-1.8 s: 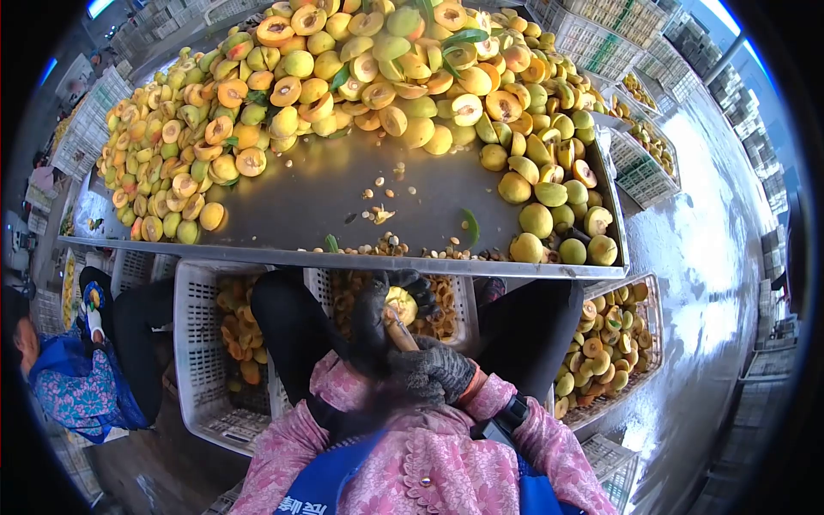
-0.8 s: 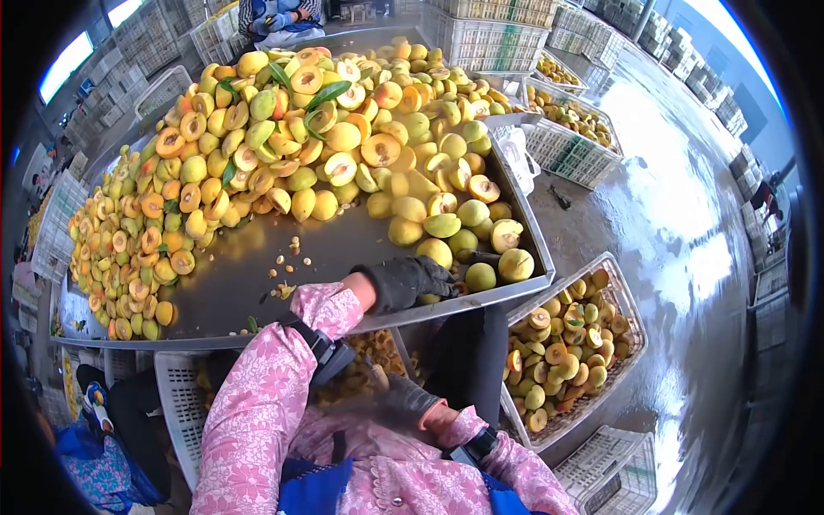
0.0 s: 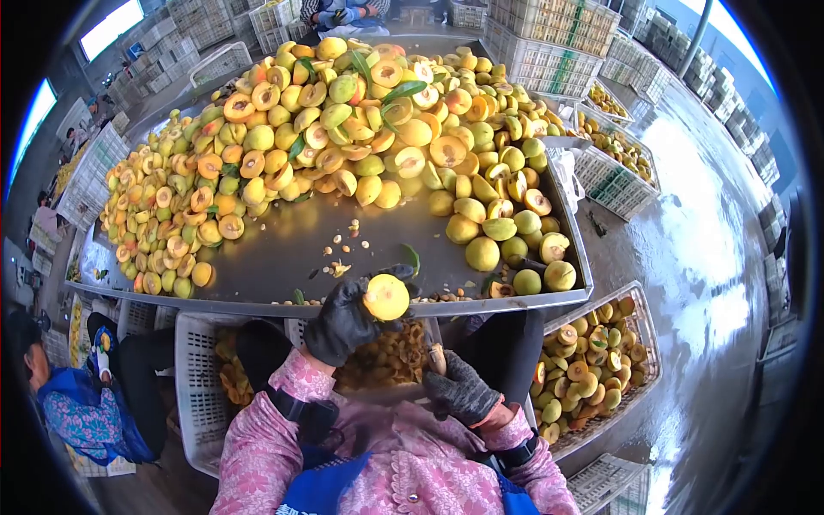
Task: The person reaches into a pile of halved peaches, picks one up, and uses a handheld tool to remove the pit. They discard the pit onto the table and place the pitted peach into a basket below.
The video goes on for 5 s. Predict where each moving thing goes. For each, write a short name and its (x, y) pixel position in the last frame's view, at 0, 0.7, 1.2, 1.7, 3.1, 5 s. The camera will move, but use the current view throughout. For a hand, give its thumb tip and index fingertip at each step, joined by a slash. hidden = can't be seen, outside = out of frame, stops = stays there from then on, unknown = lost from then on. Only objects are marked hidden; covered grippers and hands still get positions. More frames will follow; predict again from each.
wooden-handled pitting tool: (436, 355) (411, 348) (400, 353) (399, 353) (386, 370) (403, 364)
yellow peach half: (386, 297) (387, 333) (380, 342) (381, 343) (382, 357) (294, 347)
left hand: (365, 282)/(403, 271) (406, 347)/(407, 311) (399, 352)/(396, 319) (393, 348)/(386, 317) (376, 338)/(379, 335) (300, 343)/(303, 339)
right hand: (426, 375)/(423, 373) (405, 377)/(400, 364) (393, 381)/(394, 351) (394, 377)/(395, 361) (377, 387)/(377, 370) (404, 387)/(400, 375)

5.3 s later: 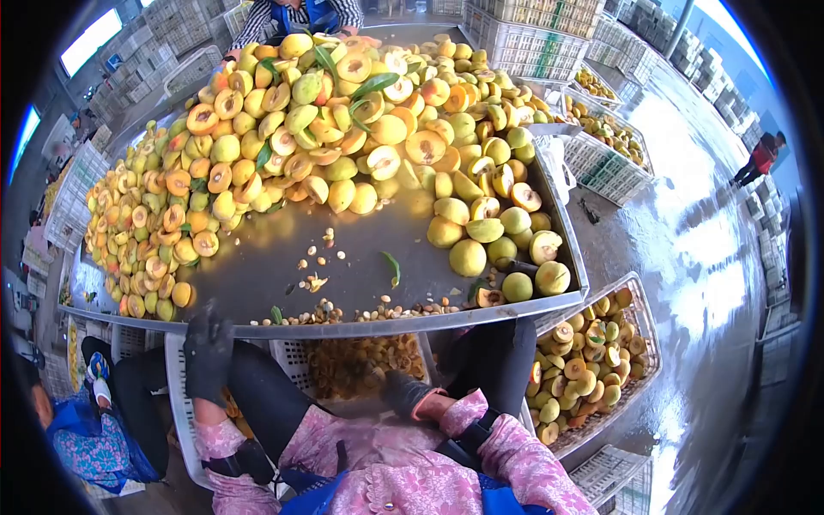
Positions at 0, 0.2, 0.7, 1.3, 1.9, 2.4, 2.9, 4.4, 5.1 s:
wooden-handled pitting tool: (379, 373) (380, 371) (384, 364) (391, 352) (372, 352) (373, 374) (362, 389) (411, 379) (382, 362)
yellow peach half: (452, 211) (452, 211) (392, 242) (352, 325) (358, 345) (358, 365) (357, 370) hidden hidden
yellow peach half: (444, 232) (444, 232) (444, 232) (444, 232) (444, 232) (444, 232) (444, 232) (441, 275) (367, 344)
left hand: (232, 325)/(223, 305) (428, 233)/(434, 204) (390, 231)/(407, 229) (344, 313)/(357, 292) (361, 340)/(360, 312) (364, 358)/(368, 338) (360, 371)/(362, 347) (456, 290)/(448, 254) (378, 363)/(366, 312)
right hand: (379, 390)/(381, 382) (374, 385)/(380, 383) (374, 391)/(374, 385) (389, 386)/(381, 362) (372, 377)/(369, 328) (374, 407)/(365, 392) (363, 423)/(353, 418) (407, 401)/(405, 387) (384, 390)/(385, 343)

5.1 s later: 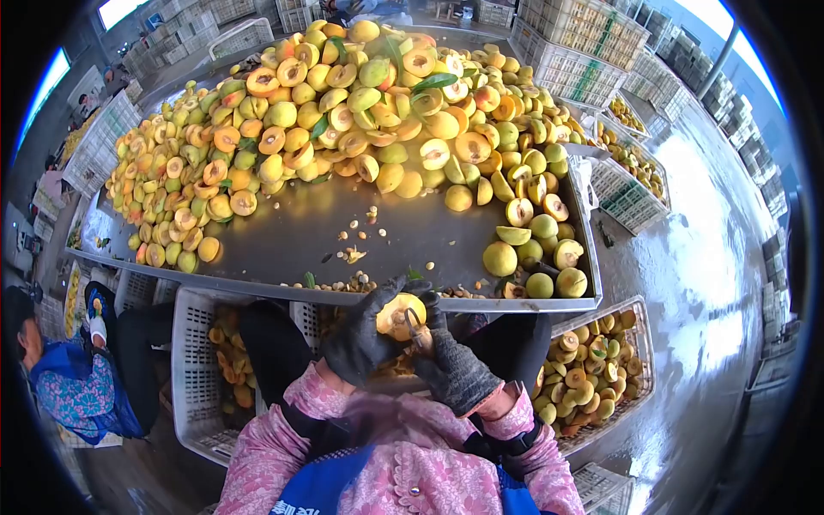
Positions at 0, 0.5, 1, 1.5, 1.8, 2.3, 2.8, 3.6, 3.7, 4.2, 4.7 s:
wooden-handled pitting tool: (420, 332) (414, 332) (409, 348) (401, 370) (402, 374) (399, 368) (419, 361) (445, 351) (451, 345) (431, 327) (422, 332)
yellow peach half: (400, 317) (403, 324) (402, 334) (402, 349) (402, 353) (330, 333) hidden hidden hidden hidden hidden
yellow-green peach half: (500, 259) (500, 259) (500, 259) (500, 259) (500, 259) (500, 259) (500, 259) (429, 256) (412, 274) (414, 310) (397, 313)
left hand: (415, 332)/(410, 284) (415, 328)/(412, 298) (404, 332)/(406, 314) (397, 327)/(409, 327) (391, 328)/(416, 339) (355, 342)/(334, 297) (295, 260)/(291, 240) (446, 245)/(459, 234) (425, 255)/(441, 248) (427, 314)/(432, 280) (415, 313)/(414, 280)
right hand: (418, 359)/(425, 315) (412, 361)/(416, 316) (401, 372)/(397, 359) (392, 395)/(383, 384) (406, 382)/(391, 380) (396, 389)/(389, 382) (410, 381)/(407, 373) (444, 379)/(441, 359) (450, 370)/(447, 349) (420, 353)/(416, 337) (422, 364)/(423, 345)

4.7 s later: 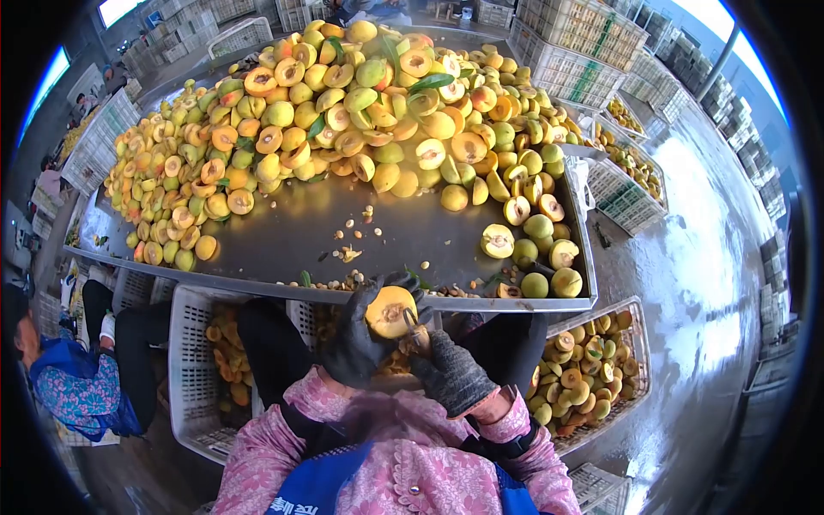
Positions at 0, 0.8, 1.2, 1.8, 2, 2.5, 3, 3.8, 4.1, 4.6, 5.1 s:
wooden-handled pitting tool: (416, 331) (406, 334) (394, 343) (385, 354) (382, 353) (391, 350) (431, 353) (437, 293) (449, 295) (415, 324) (412, 325)
yellow-green peach half: (391, 312) (393, 324) (387, 327) (383, 336) (381, 329) (227, 313) hidden hidden hidden hidden hidden
yellow-green peach half: (497, 241) (497, 241) (497, 241) (497, 241) (497, 241) (497, 241) (509, 242) (419, 313) (401, 308) (392, 309) (385, 314)
left hand: (408, 311)/(408, 279) (394, 318)/(394, 292) (385, 318)/(395, 301) (376, 326)/(388, 316) (365, 311)/(387, 302) (219, 291)/(226, 282) (516, 240)/(520, 221) (436, 319)/(433, 289) (414, 323)/(401, 280) (402, 311)/(412, 286) (391, 302)/(402, 277)
right hand: (415, 362)/(417, 343) (398, 360)/(395, 320) (386, 377)/(378, 360) (382, 373)/(373, 364) (384, 379)/(374, 371) (393, 371)/(378, 367) (425, 372)/(420, 368) (417, 312)/(420, 303) (427, 315)/(429, 300) (412, 368)/(402, 344) (405, 357)/(394, 340)

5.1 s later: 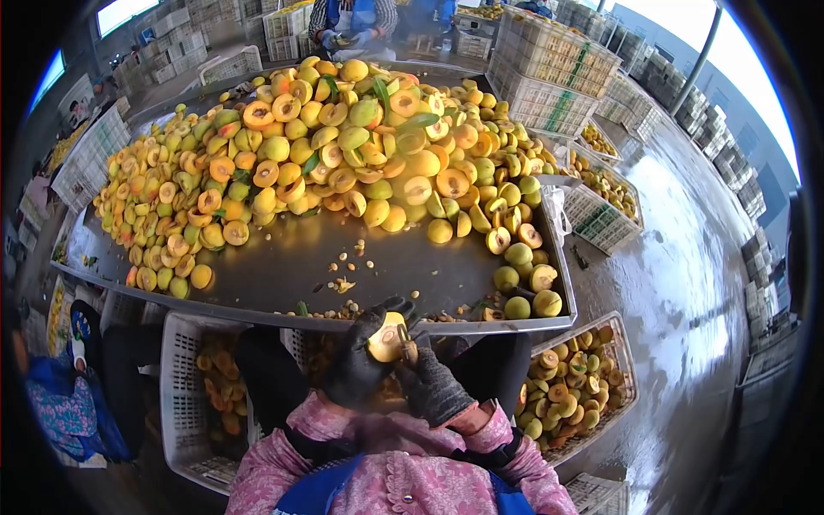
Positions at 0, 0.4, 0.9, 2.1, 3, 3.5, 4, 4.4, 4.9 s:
wooden-handled pitting tool: (408, 348) (399, 344) (380, 350) (365, 369) (367, 374) (394, 374) (397, 368) (398, 363) (400, 358)
yellow-green peach half: (388, 337) (384, 337) (371, 341) (361, 356) (363, 350) (274, 343) hidden hidden hidden
orange-yellow peach half: hidden hidden hidden hidden hidden (335, 200) (335, 200) (342, 185) (338, 266)
left hand: (393, 326)/(400, 304) (385, 330)/(386, 307) (364, 324)/(378, 311) (363, 363)/(361, 340) (361, 344)/(365, 326) (252, 323)/(271, 306) (268, 253)/(266, 238) (355, 215)/(359, 209) (340, 264)/(341, 250)
right hand: (403, 377)/(392, 363) (384, 370)/(380, 346) (374, 385)/(358, 363) (365, 399)/(354, 383) (372, 410)/(358, 396) (395, 399)/(379, 387) (394, 390)/(391, 382) (397, 394)/(392, 383) (399, 384)/(392, 364)

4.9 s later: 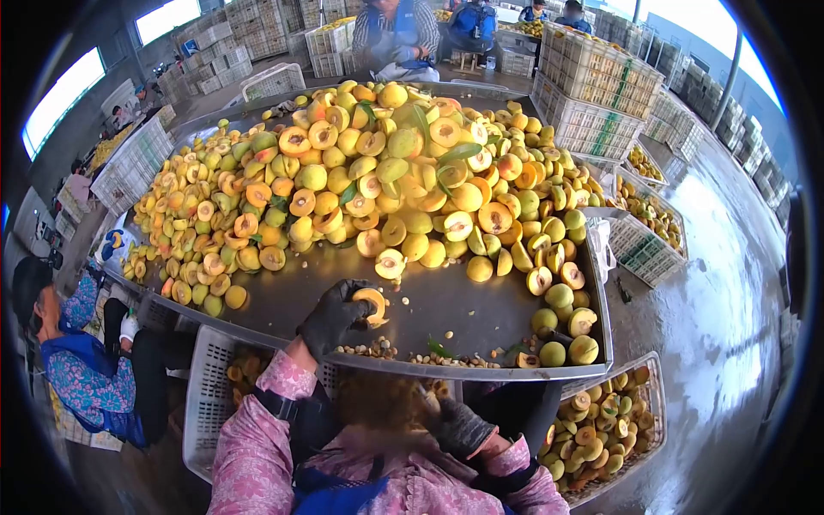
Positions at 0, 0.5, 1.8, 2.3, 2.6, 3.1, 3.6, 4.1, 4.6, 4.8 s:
wooden-handled pitting tool: (426, 399) (443, 359) (393, 397) (383, 415) (385, 411) (380, 414) (375, 412) (376, 420) (412, 421) (417, 426)
orange-yellow peach half: (369, 306) (406, 384) (378, 395) (369, 408) (370, 402) (367, 403) (367, 400) (371, 407) (357, 392) (281, 381)
left hand: (371, 305)/(373, 289) (393, 382)/(409, 367) (390, 393)/(381, 359) (375, 405)/(379, 383) (373, 403)/(369, 379) (376, 400)/(376, 384) (374, 395)/(373, 382) (372, 392)/(383, 391) (368, 394)/(360, 373) (297, 377)/(294, 358)
right hand: (422, 424)/(418, 404) (423, 380)/(425, 372) (392, 421)/(387, 399) (382, 436)/(376, 421) (384, 432)/(381, 410) (387, 435)/(380, 417) (377, 430)/(377, 414) (385, 442)/(366, 434) (421, 444)/(417, 437) (423, 451)/(420, 443)

